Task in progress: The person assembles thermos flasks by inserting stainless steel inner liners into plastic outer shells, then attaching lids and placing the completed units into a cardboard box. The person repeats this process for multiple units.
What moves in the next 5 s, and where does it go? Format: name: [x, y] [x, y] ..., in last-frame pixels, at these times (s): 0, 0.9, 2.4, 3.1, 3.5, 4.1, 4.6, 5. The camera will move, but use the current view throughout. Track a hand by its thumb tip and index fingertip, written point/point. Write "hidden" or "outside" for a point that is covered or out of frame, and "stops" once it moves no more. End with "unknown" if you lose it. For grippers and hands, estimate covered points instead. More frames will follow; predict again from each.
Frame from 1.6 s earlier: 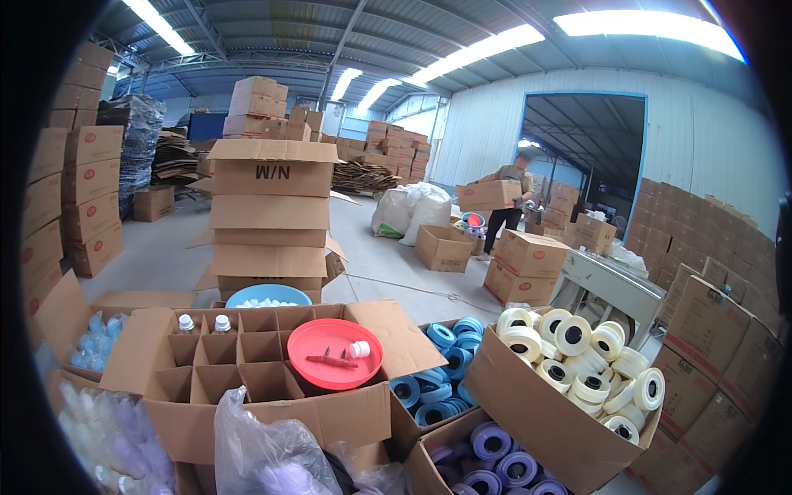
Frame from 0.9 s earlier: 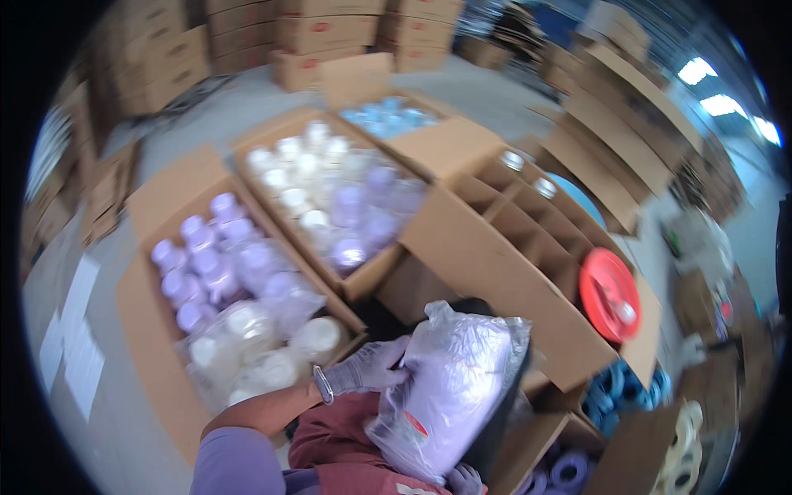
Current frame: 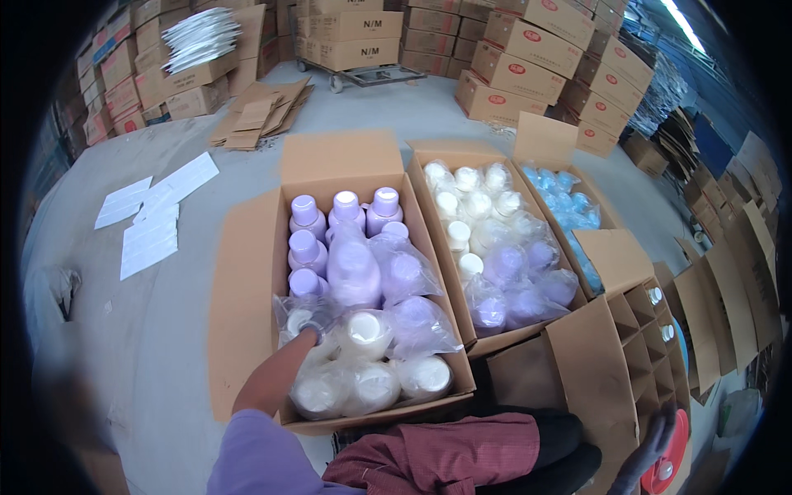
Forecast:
purple thermos shell: [311, 301] [481, 291] [562, 488] [560, 481] [560, 478] [581, 470] stops
purple cup lid: [304, 283] [422, 283] [668, 452] stops
left hand: [344, 317]/[335, 310] [399, 296]/[451, 242] [569, 475]/[578, 468] [555, 475]/[572, 464] [558, 471]/[571, 459] [584, 360]/[605, 336] [524, 283]/[533, 262] [651, 334]/[662, 320]
right hand: [662, 421]/[670, 405] [579, 400]/[599, 377] outside outside outside [675, 491]/[674, 485] [664, 330]/[676, 322] [678, 318]/[690, 313]

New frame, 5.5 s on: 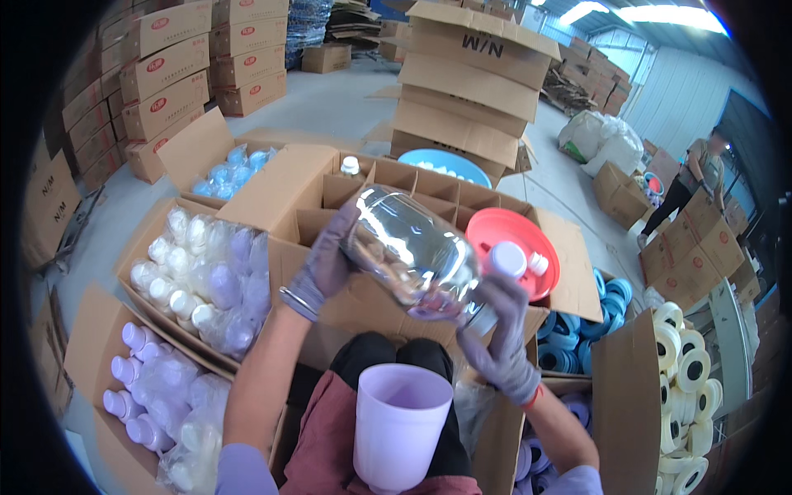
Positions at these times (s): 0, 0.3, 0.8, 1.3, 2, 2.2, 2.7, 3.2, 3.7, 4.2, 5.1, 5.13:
purple thermos shell: [400, 427] [384, 437] [309, 430] [329, 400] [386, 437] [388, 437] [395, 434] [400, 435] [400, 435] [400, 435] [400, 445] [400, 447]
silver inner liner: [411, 254] [362, 362] [356, 432] [392, 378] [402, 408] [395, 406] [399, 409] [407, 409] [407, 409] [407, 409] hidden hidden
purple base with black center: hidden hidden hidden hidden hidden hidden [529, 453] [521, 363] [430, 297] [417, 302] [422, 397] [422, 399]
left hand: [350, 204]/[383, 203] [357, 374]/[353, 316] [302, 420]/[294, 396] [342, 382]/[338, 359] [392, 420]/[402, 391] [385, 414]/[399, 391] [394, 422]/[396, 396] [485, 374]/[488, 333] [413, 323]/[399, 292] [403, 320]/[404, 289] [387, 442]/[421, 393] [388, 446]/[422, 397]
right hand: [464, 327]/[473, 294] [444, 456]/[451, 427] [375, 480]/[369, 423] [394, 428]/[421, 358] [492, 405]/[494, 392] [537, 396]/[538, 390] [509, 448]/[521, 440] [539, 364]/[551, 331] [449, 342]/[465, 308] [443, 325]/[447, 301] [453, 380]/[432, 365] [452, 381]/[431, 367]

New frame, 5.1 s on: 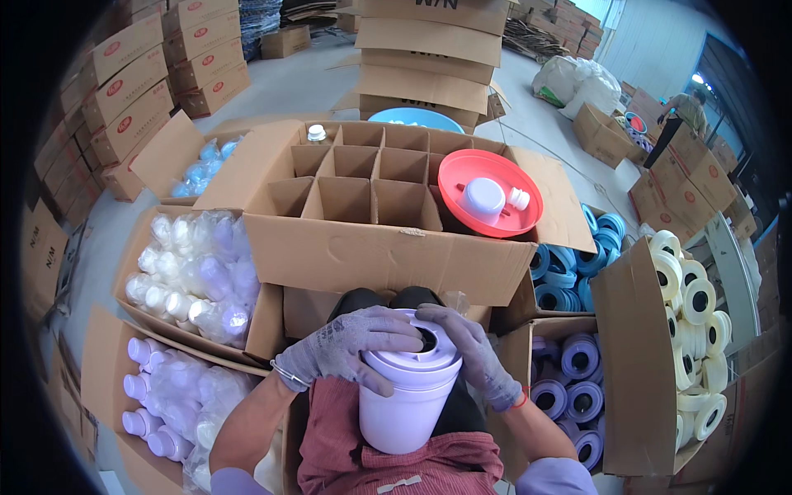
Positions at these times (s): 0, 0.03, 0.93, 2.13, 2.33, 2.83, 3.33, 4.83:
purple thermos shell: [403, 402] [404, 404] [433, 417] [436, 399] [440, 384] [429, 397] [394, 428] [328, 280]
purple cup lid: [483, 199] [483, 199] [483, 199] [483, 199] [483, 199] [483, 199] [483, 199] [434, 343]
purple base with black center: [415, 346] [415, 349] [497, 398] [515, 384] [514, 377] [469, 345] [407, 395] [247, 231]
left hand: [385, 397]/[413, 342] [386, 402]/[414, 345] [418, 379]/[422, 353] [407, 377]/[421, 365] [404, 365]/[417, 358] [405, 426]/[386, 368] [362, 412]/[356, 383] [285, 306]/[295, 335]
right hand: [444, 324]/[422, 313] [444, 326]/[422, 315] [486, 430]/[497, 393] [513, 333]/[491, 326] [511, 331]/[484, 328] [442, 353]/[430, 329] [413, 424]/[380, 384] [464, 322]/[422, 346]

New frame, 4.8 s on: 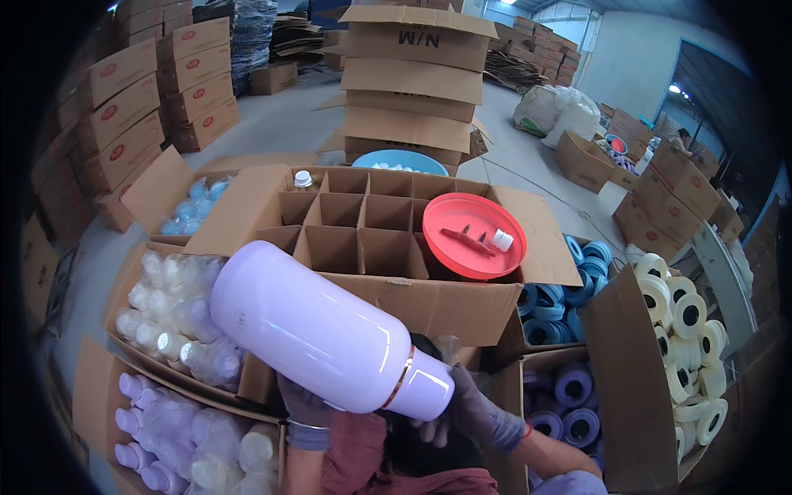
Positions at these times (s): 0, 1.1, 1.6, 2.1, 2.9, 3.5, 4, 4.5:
purple thermos shell: [316, 328] [402, 461] [415, 453] [374, 451] [379, 450] [388, 447] [403, 438] [285, 477]
purple cup lid: [423, 386] hidden outside [351, 381] [367, 382] [378, 374] [404, 359] [199, 456]
purple base with black center: [235, 282] [438, 436] [454, 410] hidden hidden hidden hidden hidden
red two-pronged wrench: [469, 240] [496, 437] [456, 374] [467, 251] stops
clear plastic bag: [459, 372] [459, 372] [459, 372] [459, 372] [469, 356] [358, 341] [398, 401] [237, 471]
left hand: [275, 354]/[286, 382] [383, 411]/[394, 421] [402, 466]/[396, 425] [373, 480]/[395, 468] [441, 358]/[454, 339] [372, 449]/[341, 417] [329, 479]/[325, 454] outside/[251, 494]
right hand: [451, 367]/[411, 391] [495, 438]/[467, 434] [452, 391]/[464, 394] [467, 275]/[473, 269] [535, 358]/[537, 336] [430, 394]/[432, 387] outside [360, 480]/[349, 468]

